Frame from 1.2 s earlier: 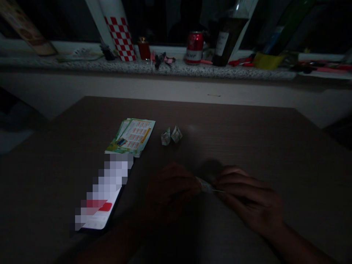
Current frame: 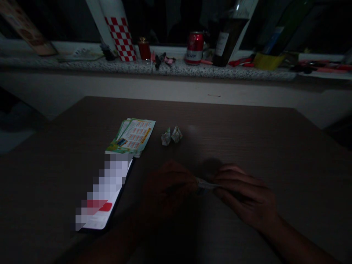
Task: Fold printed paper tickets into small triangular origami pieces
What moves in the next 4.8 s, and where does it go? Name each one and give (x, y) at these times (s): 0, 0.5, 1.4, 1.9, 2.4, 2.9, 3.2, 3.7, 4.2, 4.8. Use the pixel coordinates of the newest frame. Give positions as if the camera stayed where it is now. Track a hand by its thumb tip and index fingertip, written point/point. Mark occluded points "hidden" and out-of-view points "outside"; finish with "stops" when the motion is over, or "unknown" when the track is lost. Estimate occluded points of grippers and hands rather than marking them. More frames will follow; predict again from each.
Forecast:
left hand: (196, 187)/(200, 186) (195, 187)/(200, 185) (192, 182)/(196, 182) (189, 179)/(192, 181) (194, 185)/(198, 177) (191, 182)/(196, 181) (193, 184)/(196, 183) (206, 212)/(207, 177) (202, 199)/(203, 172) (185, 182)/(199, 164)
right hand: (218, 190)/(211, 187) (214, 189)/(208, 185) (215, 188)/(211, 187) (216, 186)/(213, 186) (218, 190)/(215, 190) (216, 186)/(213, 183) (218, 184)/(215, 185) (220, 179)/(219, 171) (213, 191)/(214, 165) (218, 180)/(209, 178)

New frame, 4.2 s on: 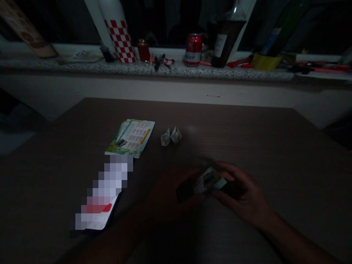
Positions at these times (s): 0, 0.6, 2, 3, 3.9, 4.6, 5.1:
folded printed paper ticket: (209, 181) (205, 182) (200, 187) (202, 186) stops
left hand: (202, 199)/(202, 172) (185, 182)/(198, 164) (187, 196)/(197, 198) (193, 189)/(194, 190) (194, 184)/(194, 184) (192, 180)/(191, 183) (193, 179)/(190, 182)
right hand: (213, 191)/(214, 165) (218, 180)/(209, 178) (207, 185)/(198, 182) (204, 197)/(194, 187) (210, 197)/(200, 185) (212, 197)/(207, 195) (211, 197)/(207, 196)

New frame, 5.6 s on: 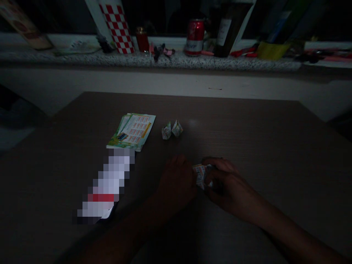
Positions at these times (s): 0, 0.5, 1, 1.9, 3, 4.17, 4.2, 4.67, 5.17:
folded printed paper ticket: (201, 176) (202, 175) (202, 175) (202, 176) (202, 175) (202, 171) (202, 170) (207, 174) (208, 174)
left hand: (193, 171)/(191, 174) (193, 172)/(191, 174) (193, 173)/(191, 174) (194, 172)/(192, 174) (195, 181)/(192, 177) (196, 183)/(198, 180) (196, 181)/(197, 181) (202, 183)/(202, 185) (207, 184)/(203, 187)
right hand: (212, 188)/(208, 188) (207, 183)/(208, 188) (207, 185)/(208, 189) (201, 176)/(199, 175) (206, 184)/(196, 174) (208, 186)/(202, 184) (209, 185)/(203, 184) (214, 189)/(212, 190) (212, 192)/(212, 194)

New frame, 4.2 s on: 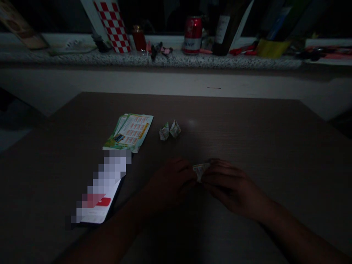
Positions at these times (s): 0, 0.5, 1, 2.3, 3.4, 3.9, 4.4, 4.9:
folded printed paper ticket: (200, 172) (205, 176) (207, 177) (212, 176) (206, 177) (200, 182) (198, 182) (197, 179)
left hand: (194, 184)/(196, 183) (200, 185)/(200, 188) (205, 187)/(201, 190) (192, 172)/(190, 158) (205, 190)/(213, 182) (198, 199)/(200, 197) (194, 200)/(195, 201) (193, 183)/(190, 187)
right hand: (207, 187)/(201, 187) (213, 192)/(211, 193) (210, 195)/(210, 198) (227, 178)/(231, 179) (212, 173)/(206, 175) (205, 186)/(198, 181) (205, 187)/(197, 184) (207, 188)/(195, 182)

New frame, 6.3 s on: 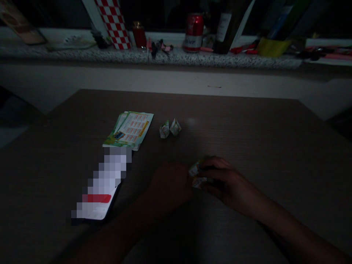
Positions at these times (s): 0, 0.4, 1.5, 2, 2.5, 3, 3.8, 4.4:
left hand: (190, 176)/(186, 181) (192, 176)/(186, 181) (190, 173)/(187, 176) (190, 178)/(188, 176) (176, 176)/(184, 177) (182, 171)/(184, 174) (190, 178)/(183, 173) (201, 185)/(185, 174)
right hand: (203, 187)/(196, 179) (204, 187)/(193, 179) (202, 184)/(193, 178) (201, 185)/(193, 177) (202, 186)/(194, 178) (200, 184)/(193, 174) stops

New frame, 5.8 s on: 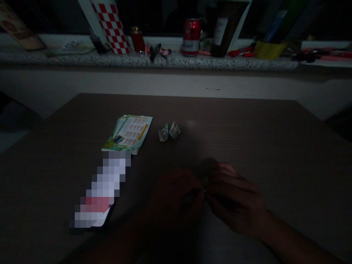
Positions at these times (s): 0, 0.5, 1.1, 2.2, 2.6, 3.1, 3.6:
folded printed paper ticket: (204, 191) (211, 204) (212, 192) (203, 190) (200, 191) (199, 190) (198, 188)
left hand: (202, 194)/(203, 197) (202, 194)/(200, 201) (192, 183)/(186, 192) (188, 181)/(193, 182) (188, 189)/(201, 187) (194, 203)/(200, 190) (190, 193)/(197, 194)
right hand: (210, 196)/(206, 199) (213, 191)/(214, 200) (219, 179)/(217, 183) (206, 180)/(201, 172) (204, 187)/(200, 189) (210, 202)/(201, 192) (208, 192)/(199, 192)

